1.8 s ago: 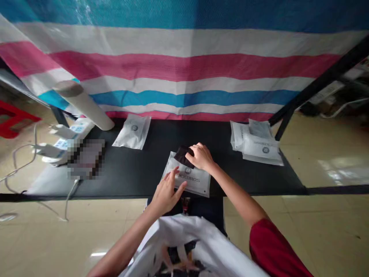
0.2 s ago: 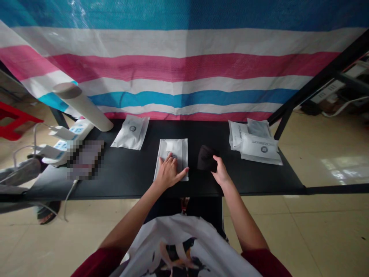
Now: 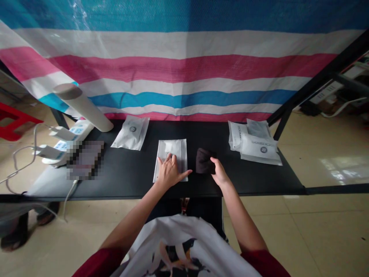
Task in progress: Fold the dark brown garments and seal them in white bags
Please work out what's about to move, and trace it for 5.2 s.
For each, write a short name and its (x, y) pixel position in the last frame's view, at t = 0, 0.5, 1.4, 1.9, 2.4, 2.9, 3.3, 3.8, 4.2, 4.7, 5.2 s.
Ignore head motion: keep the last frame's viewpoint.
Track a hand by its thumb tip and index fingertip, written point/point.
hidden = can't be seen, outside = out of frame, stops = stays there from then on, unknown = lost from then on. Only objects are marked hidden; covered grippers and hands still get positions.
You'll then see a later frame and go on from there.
white ROCKBROS zip bag: (172, 160) (174, 154) (176, 157) (179, 164) (179, 162) (179, 161) (178, 163) (184, 176) (170, 149) (152, 131) (151, 131)
dark brown garment: (205, 162) (194, 164) hidden hidden hidden hidden hidden hidden hidden hidden hidden
white ROCKBROS zip bag: (261, 148) (261, 148) (261, 148) (261, 148) (261, 148) (261, 148) (261, 148) (261, 148) (261, 148) (261, 148) (258, 157)
left hand: (191, 170)/(179, 162) (181, 167)/(182, 169) (189, 170)/(189, 173) (193, 174)/(193, 176) (196, 181)/(192, 170) (193, 177)/(194, 178) (193, 178)/(194, 179) (195, 201)/(198, 201) (180, 178)/(180, 165) (167, 149)/(163, 142) (166, 149)/(163, 143)
right hand: (211, 157)/(203, 153) (201, 158)/(191, 158) (191, 152)/(190, 157) (186, 157)/(187, 162) (191, 156)/(187, 154) (193, 173)/(197, 169) (194, 173)/(199, 170) (195, 150)/(201, 152) (207, 154)/(208, 155) (251, 150)/(266, 144) (250, 164)/(260, 158)

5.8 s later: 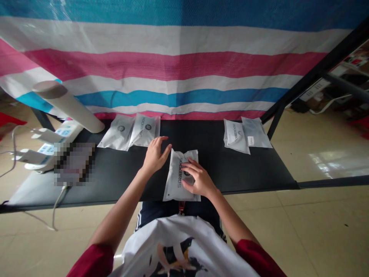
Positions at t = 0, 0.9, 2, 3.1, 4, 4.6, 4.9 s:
white ROCKBROS zip bag: (182, 176) (174, 168) (171, 164) (178, 170) stops
left hand: (170, 146)/(168, 139) (184, 143)/(185, 144) (180, 162)/(170, 147) (180, 164)/(168, 145) (164, 164)/(159, 149) (176, 166)/(173, 160) (131, 168)/(129, 167)
right hand: (183, 183)/(178, 173) (190, 174)/(188, 180) (187, 157)/(186, 158) (204, 153)/(201, 154) (209, 157)/(208, 157) (200, 162)/(199, 157) (199, 161)/(200, 154)

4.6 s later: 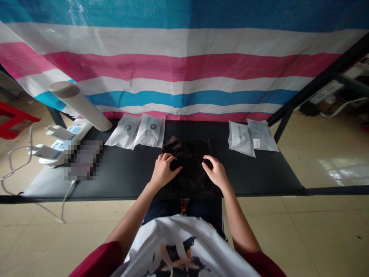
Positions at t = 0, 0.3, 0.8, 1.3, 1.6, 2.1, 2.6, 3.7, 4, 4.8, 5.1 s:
dark brown garment: (189, 164) (186, 157) (185, 160) (185, 159) (185, 159) (185, 158) (185, 158) (190, 165) (191, 157) stops
left hand: (180, 166)/(177, 159) (136, 166)/(134, 165) (186, 168)/(179, 144) (178, 159)/(172, 144) (161, 158)/(160, 152) (151, 155)/(147, 153) (154, 148)/(151, 153) (168, 189)/(174, 181) (167, 169)/(168, 168) (176, 158)/(169, 151) (178, 159)/(173, 145)
right hand: (204, 163)/(203, 158) (203, 161)/(204, 154) (198, 162)/(203, 149) (198, 161)/(203, 148) (215, 157)/(212, 155) (217, 158)/(214, 156) (216, 158)/(217, 153) (217, 194)/(211, 187) (219, 172)/(217, 173) (209, 155)/(209, 149) (210, 156)/(209, 150)

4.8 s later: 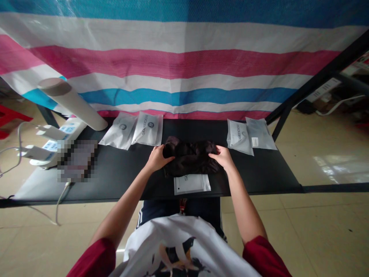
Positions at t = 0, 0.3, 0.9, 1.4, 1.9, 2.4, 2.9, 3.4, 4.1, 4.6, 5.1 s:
white ROCKBROS zip bag: (191, 180) (191, 180) (191, 180) (191, 180) (191, 180) (182, 174) (187, 173) (187, 173) (185, 174) (173, 169) (168, 166)
dark brown garment: (191, 156) (192, 157) (194, 163) (194, 167) (189, 169) (190, 170) (194, 165) (191, 161) (190, 151) (193, 159) (201, 162)
left hand: (174, 158)/(168, 151) (177, 159)/(171, 145) (170, 164)/(174, 164) (173, 182)/(186, 168) (167, 188)/(177, 184) (184, 207)/(197, 195) (188, 183)/(192, 162) (189, 162)/(185, 154) (189, 183)/(185, 171) (177, 183)/(173, 166) (186, 176)/(180, 174)
right hand: (208, 154)/(208, 148) (209, 156)/(208, 149) (213, 161)/(214, 163) (218, 167)/(207, 157) (207, 172)/(203, 177) (197, 159)/(189, 158) (202, 161)/(190, 159) (188, 185)/(187, 170) (192, 147)/(190, 144) (197, 158)/(193, 152) (205, 159)/(202, 153)

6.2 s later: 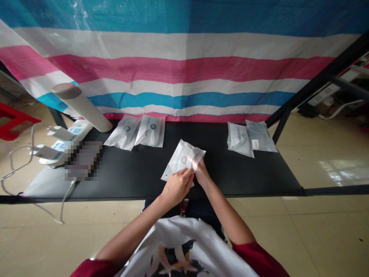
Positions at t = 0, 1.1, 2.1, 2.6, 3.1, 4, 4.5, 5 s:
white ROCKBROS zip bag: (183, 162) (181, 169) (170, 179) (137, 129) (136, 126) (135, 121) stops
white ROCKBROS zip bag: (240, 139) (240, 139) (240, 139) (240, 139) (238, 138) (184, 179) (179, 165) (180, 163)
left hand: (193, 177)/(193, 180) (196, 189)/(199, 190) (165, 170)/(161, 172) (130, 128)/(130, 130) unknown
right hand: (190, 156)/(190, 150) (198, 179)/(204, 179) (189, 173)/(189, 165) (227, 151)/(227, 150) (225, 141)/(232, 133) (195, 150)/(195, 152) (193, 170)/(193, 176) (197, 166)/(193, 164)

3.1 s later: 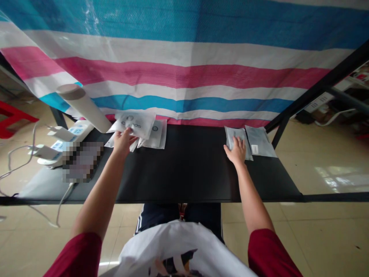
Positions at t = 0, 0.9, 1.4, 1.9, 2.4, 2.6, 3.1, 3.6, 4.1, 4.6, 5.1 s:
white ROCKBROS zip bag: (238, 143) (185, 183) (180, 168) (181, 167) (183, 170) stops
dark brown garment: hidden hidden hidden hidden hidden hidden (205, 168) (194, 168) (190, 164) (187, 160) (190, 163)
right hand: (225, 146)/(233, 138) (196, 153)/(196, 156) (194, 173)/(194, 180) (198, 170)/(194, 168) (189, 165)/(191, 165) (191, 165)/(194, 163) (207, 165)/(208, 169) (213, 160)/(210, 170) (216, 161)/(209, 167) (208, 163)/(209, 161) (227, 162)/(219, 168)

